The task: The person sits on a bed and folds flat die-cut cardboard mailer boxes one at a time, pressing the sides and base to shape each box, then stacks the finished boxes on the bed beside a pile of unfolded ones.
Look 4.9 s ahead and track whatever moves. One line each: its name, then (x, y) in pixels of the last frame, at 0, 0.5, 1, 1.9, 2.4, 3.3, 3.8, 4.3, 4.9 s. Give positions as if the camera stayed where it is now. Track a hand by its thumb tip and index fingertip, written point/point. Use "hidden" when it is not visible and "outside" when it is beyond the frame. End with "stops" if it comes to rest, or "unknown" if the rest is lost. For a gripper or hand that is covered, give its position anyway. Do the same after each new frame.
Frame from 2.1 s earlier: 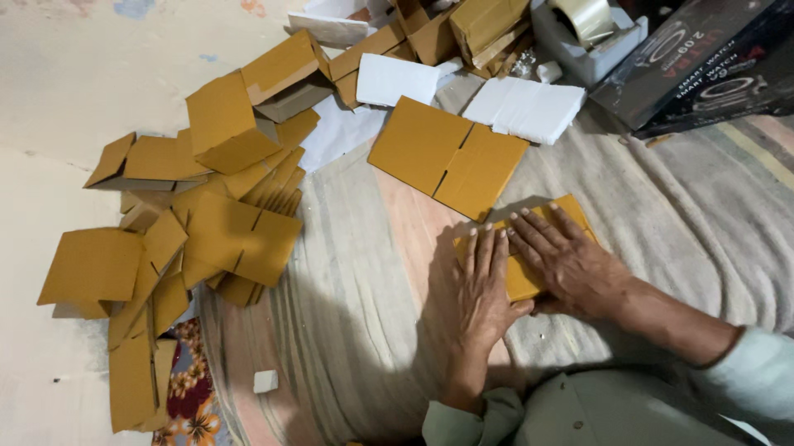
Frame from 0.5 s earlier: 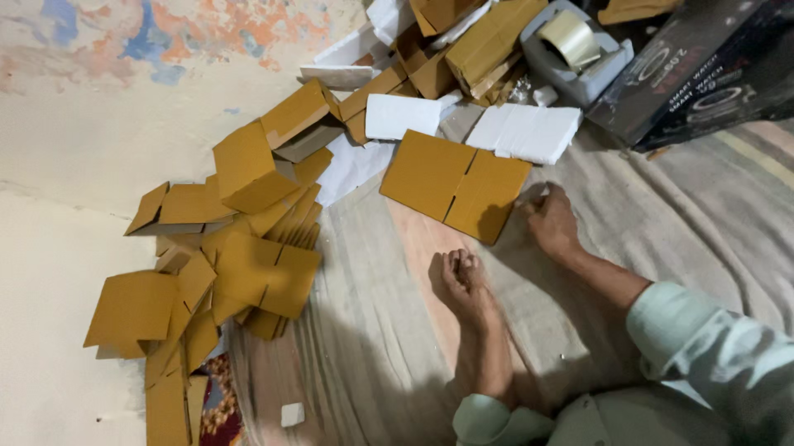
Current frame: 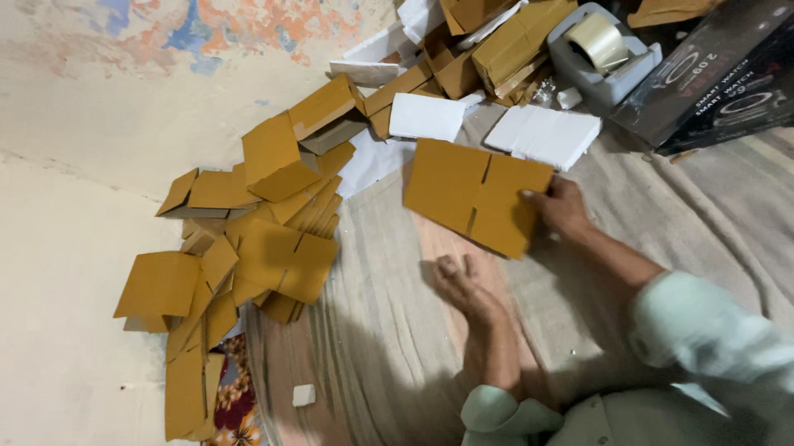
yellow-brown cardboard box: (478, 197) (534, 237) (511, 237) (519, 237) (520, 240) (523, 228) (529, 235) stops
left hand: (450, 261)/(444, 260) (412, 287)/(439, 271) (442, 285)/(430, 250) (490, 265)/(465, 234) (502, 249)/(437, 214) (474, 251)/(462, 224) (507, 218)/(490, 200) (498, 199)/(497, 215) (494, 203)/(491, 215)
right hand: (515, 182)/(519, 178) (634, 208)/(600, 183) (568, 201)/(555, 164) (556, 275)/(543, 266) (585, 229)/(575, 168) (505, 230)/(508, 193) (538, 222)/(540, 176) (536, 192)/(541, 181) (527, 210)/(538, 197)

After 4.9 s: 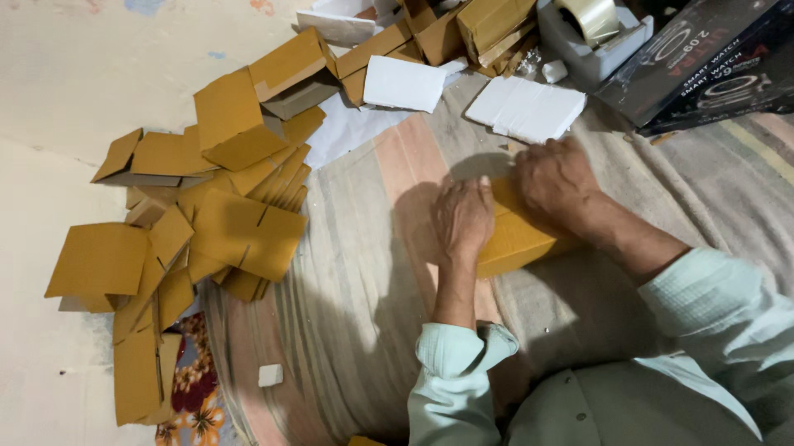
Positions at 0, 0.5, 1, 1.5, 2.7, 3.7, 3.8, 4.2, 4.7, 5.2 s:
left hand: (483, 180)/(477, 193) (487, 194)/(475, 179) (516, 248)/(494, 195) (520, 246)/(499, 197) (487, 198)/(461, 190) (483, 202)/(464, 196) (478, 201)/(464, 193) (488, 202)/(463, 199) (491, 200)/(465, 202) (487, 197)/(471, 189)
right hand: (518, 190)/(529, 176) (522, 185)/(528, 162) (529, 236)/(509, 195) (531, 252)/(518, 199) (521, 194)/(545, 165) (525, 194)/(546, 168) (531, 189)/(543, 167) (516, 192)/(544, 170) (517, 195)/(547, 167) (529, 192)/(545, 172)

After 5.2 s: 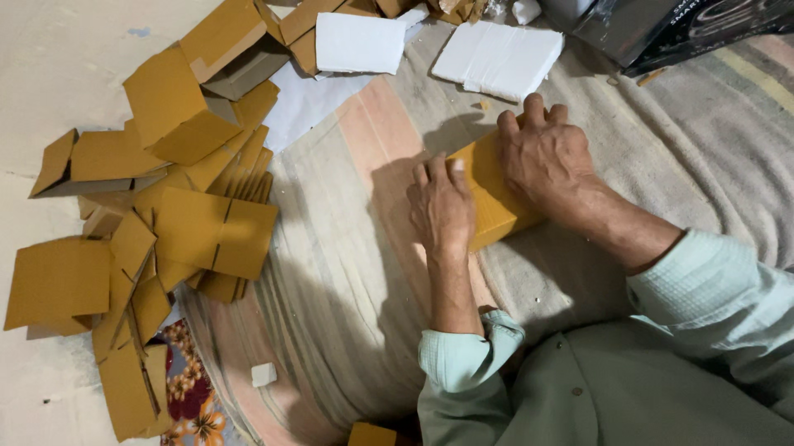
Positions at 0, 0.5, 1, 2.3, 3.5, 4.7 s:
left hand: (461, 163)/(443, 155) (450, 169)/(438, 153) (459, 168)/(438, 157) (446, 176)/(436, 154) (453, 171)/(436, 161) (455, 170)/(435, 161)
right hand: (507, 151)/(522, 126) (511, 152)/(520, 123) (491, 163)/(522, 129) (521, 151)/(522, 125) (506, 160)/(521, 127) (501, 164)/(517, 125)

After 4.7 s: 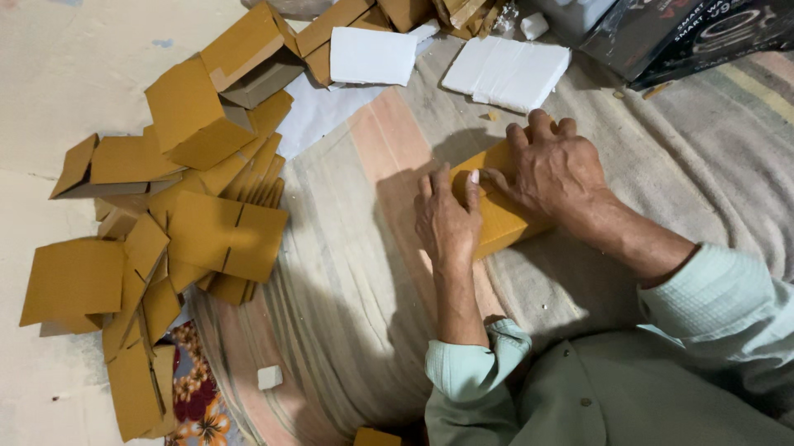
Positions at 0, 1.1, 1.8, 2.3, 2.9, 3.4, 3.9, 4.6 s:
left hand: (466, 177)/(446, 169) (457, 180)/(445, 164) (451, 181)/(444, 162) (461, 176)/(443, 168) (470, 179)/(443, 172) (450, 180)/(441, 163) (455, 175)/(449, 168) (453, 173)/(447, 161)
right hand: (512, 172)/(527, 134) (527, 161)/(524, 137) (516, 162)/(525, 132) (509, 167)/(524, 135) (508, 167)/(529, 139) (526, 156)/(527, 128) (500, 154)/(508, 137) (472, 177)/(464, 156)

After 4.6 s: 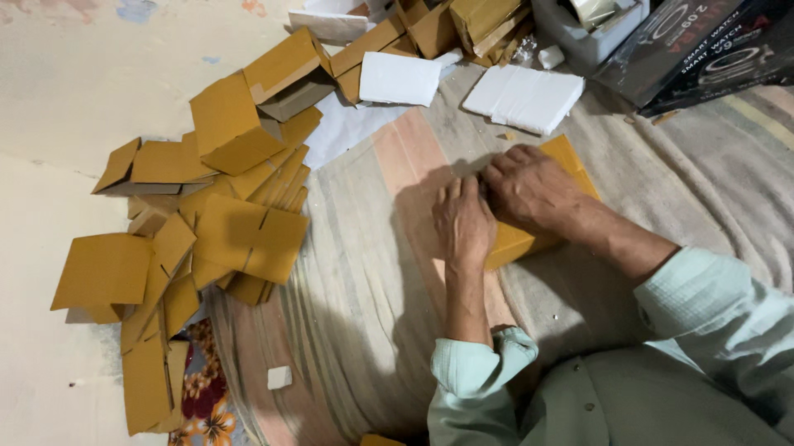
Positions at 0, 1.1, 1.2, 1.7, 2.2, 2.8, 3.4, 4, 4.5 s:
left hand: (480, 188)/(475, 176) (500, 216)/(469, 201) (511, 215)/(480, 200) (499, 203)/(462, 191) (500, 204)/(465, 186) (499, 201)/(476, 175) (483, 200)/(463, 173) (467, 201)/(451, 182) (486, 203)/(482, 179)
right hand: (498, 192)/(492, 172) (540, 201)/(554, 156) (547, 197)/(553, 156) (556, 186)/(552, 142) (540, 192)/(554, 140) (518, 194)/(517, 151) (523, 173)/(524, 137) (526, 170)/(540, 141) (511, 194)/(515, 174)

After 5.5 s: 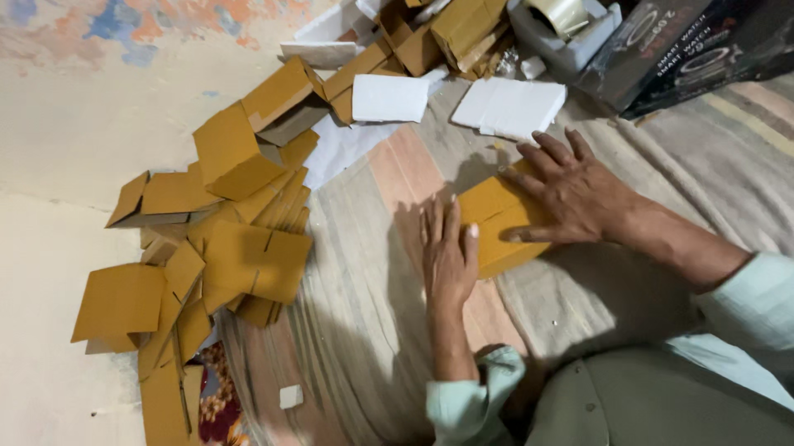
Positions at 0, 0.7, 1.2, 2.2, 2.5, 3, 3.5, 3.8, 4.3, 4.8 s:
yellow-brown cardboard box: (506, 219) (513, 207) (513, 202) (515, 213) (494, 197) (518, 223) (522, 236) (522, 229) (519, 227) (514, 232)
left hand: (479, 226)/(455, 195) (519, 265)/(482, 204) (508, 262)/(474, 208) (460, 220)/(457, 218) (460, 241)/(410, 206) (455, 249)/(449, 234) (446, 269)/(449, 236) (461, 273)/(478, 245) (485, 241)/(437, 220) (463, 245)/(463, 224)
right hand: (508, 233)/(493, 167) (561, 214)/(525, 172) (551, 219)/(525, 174) (531, 187)/(556, 168) (534, 208)/(549, 109) (585, 291)/(577, 227) (563, 270)/(545, 235) (563, 263)/(551, 243) (562, 227)/(578, 166) (546, 213)/(545, 187)

